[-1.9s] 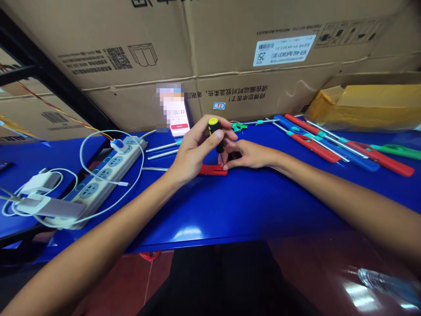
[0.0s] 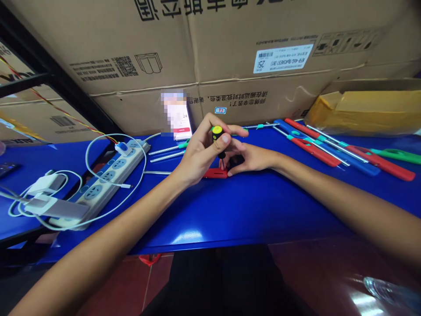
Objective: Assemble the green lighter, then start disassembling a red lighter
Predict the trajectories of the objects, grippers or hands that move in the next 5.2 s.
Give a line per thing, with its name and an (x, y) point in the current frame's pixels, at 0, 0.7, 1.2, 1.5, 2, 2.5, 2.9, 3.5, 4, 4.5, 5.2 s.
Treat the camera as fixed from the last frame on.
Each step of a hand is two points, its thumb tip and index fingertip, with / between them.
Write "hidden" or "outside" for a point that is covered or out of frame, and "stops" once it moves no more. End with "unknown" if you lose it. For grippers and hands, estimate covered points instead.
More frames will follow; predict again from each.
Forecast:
black and yellow screwdriver: (220, 147) (228, 142) (228, 142) (223, 142) (228, 143) (222, 141) (223, 140) (217, 145) (218, 142) (214, 141) (222, 143)
left hand: (233, 135)/(230, 135) (234, 116)/(240, 124) (235, 116)/(241, 126) (239, 122)/(233, 121) (237, 119)/(239, 128) (227, 116)/(231, 125) (230, 115)/(233, 124) (236, 124)/(222, 131) (237, 130)/(221, 129) (232, 126)/(225, 129) (231, 126)/(227, 131)

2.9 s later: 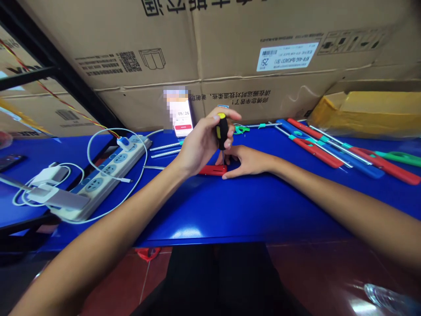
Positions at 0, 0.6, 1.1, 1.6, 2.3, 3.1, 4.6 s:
black and yellow screwdriver: (222, 136) (217, 140) (217, 138) (214, 137) (222, 138) (220, 137) (207, 131)
left hand: (230, 110)/(233, 120) (235, 119)/(222, 127) (237, 126)/(221, 126) (232, 121)/(225, 125) (231, 122)/(227, 127) (228, 117)/(228, 121) (217, 120)/(210, 118)

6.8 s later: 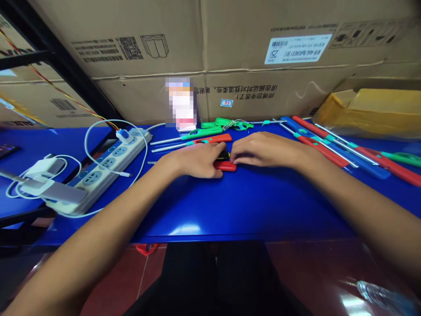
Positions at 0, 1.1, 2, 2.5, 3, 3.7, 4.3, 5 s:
black and yellow screwdriver: (222, 155) (223, 158) (216, 129) (216, 130) (217, 129) (216, 130) (218, 128) (231, 131)
red long-nozzle lighter: (220, 166) (221, 167) (210, 163) stops
left hand: (220, 174)/(224, 158) (222, 176)/(222, 161) (219, 122)/(212, 117) (219, 126)/(213, 123) (220, 126)/(214, 121) (220, 126)/(214, 122) (226, 126)/(215, 121) (243, 137)/(239, 120)
right hand: (238, 162)/(234, 166) (244, 171)/(239, 167) (233, 170)/(234, 161) stops

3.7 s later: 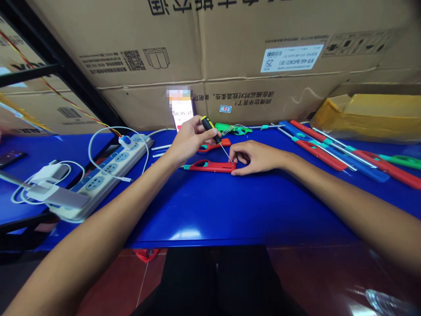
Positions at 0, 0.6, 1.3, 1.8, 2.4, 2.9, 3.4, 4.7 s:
black and yellow screwdriver: (215, 135) (217, 133) (229, 136) (233, 134) (227, 137) (219, 136) (222, 137) (224, 138)
left hand: (218, 131)/(213, 127) (224, 131)/(213, 126) (240, 142)/(236, 126) (240, 127)/(246, 126) (246, 125)/(234, 125) (244, 121)/(227, 124) (231, 115)/(229, 124) (241, 123)/(229, 122)

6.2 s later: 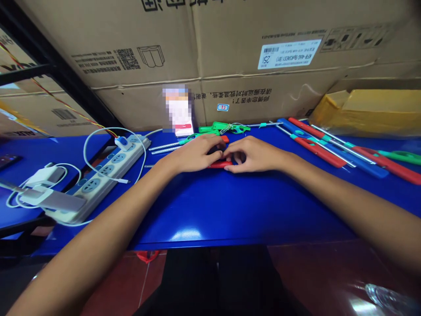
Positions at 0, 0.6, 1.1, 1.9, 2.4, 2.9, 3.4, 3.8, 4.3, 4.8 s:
red long-nozzle lighter: (214, 165) (216, 157) (219, 149) (213, 140) (214, 140) stops
left hand: (221, 155)/(224, 154) (220, 163)/(225, 156) (225, 156)/(231, 143) (223, 142)/(224, 135) (221, 142)/(223, 138) (221, 144)/(222, 143) (223, 141)/(224, 138) (224, 144)/(225, 140) stops
right hand: (227, 169)/(223, 165) (228, 151)/(235, 164) (230, 140)/(234, 154) (229, 136)/(232, 139) (231, 136)/(232, 138) (232, 139)/(231, 138) (232, 136)/(226, 134) (233, 139)/(227, 135) stops

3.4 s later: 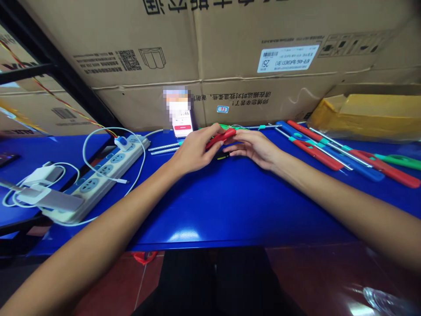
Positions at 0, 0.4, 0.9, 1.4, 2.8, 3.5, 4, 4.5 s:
right hand: (231, 137)/(226, 136) (232, 140)/(227, 136) (232, 141)/(228, 135) (233, 142)/(228, 135) (231, 132)/(231, 132) (233, 130)/(234, 135) stops

